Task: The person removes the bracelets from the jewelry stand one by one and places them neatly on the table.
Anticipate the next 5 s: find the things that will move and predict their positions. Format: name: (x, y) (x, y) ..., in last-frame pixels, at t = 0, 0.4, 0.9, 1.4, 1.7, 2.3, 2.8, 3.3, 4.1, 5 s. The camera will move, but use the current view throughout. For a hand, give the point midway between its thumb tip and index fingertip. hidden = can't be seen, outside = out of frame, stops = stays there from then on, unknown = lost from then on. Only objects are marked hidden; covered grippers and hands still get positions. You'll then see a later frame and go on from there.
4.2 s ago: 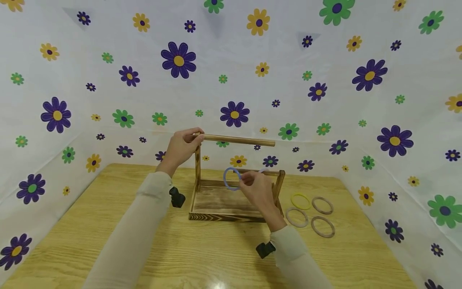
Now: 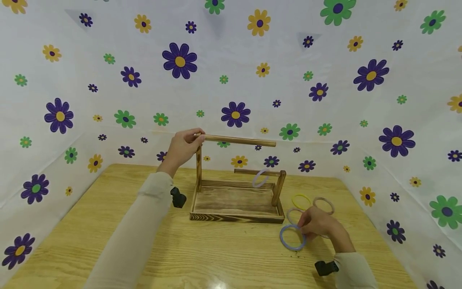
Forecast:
lavender bracelet: (261, 179) (261, 179) (261, 179) (261, 179) (261, 179) (261, 179) (260, 179) (258, 179) (251, 178) (241, 178)
right hand: (300, 228) (301, 229) (301, 231) (301, 232) (298, 221) (273, 193) (257, 183) (252, 181) (250, 181) (244, 180)

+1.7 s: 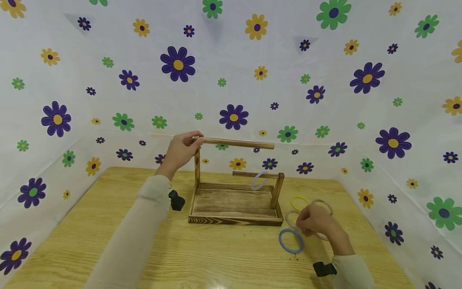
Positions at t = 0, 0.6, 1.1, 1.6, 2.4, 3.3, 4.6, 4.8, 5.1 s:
lavender bracelet: (259, 181) (259, 181) (258, 181) (256, 181) (250, 180) (239, 180) (231, 192) (233, 197) (237, 204)
right hand: (296, 223) (271, 195) (255, 186) (250, 183) (248, 183) (243, 182) (239, 189) (241, 192) (246, 197)

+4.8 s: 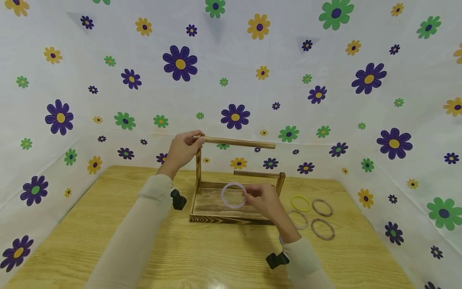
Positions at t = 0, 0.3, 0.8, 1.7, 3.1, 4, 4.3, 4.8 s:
lavender bracelet: (234, 196) (238, 203) (243, 210) (249, 225) (255, 238) (256, 238) stops
right hand: (243, 191) (247, 196) (251, 201) (255, 213) (261, 227) (263, 228) stops

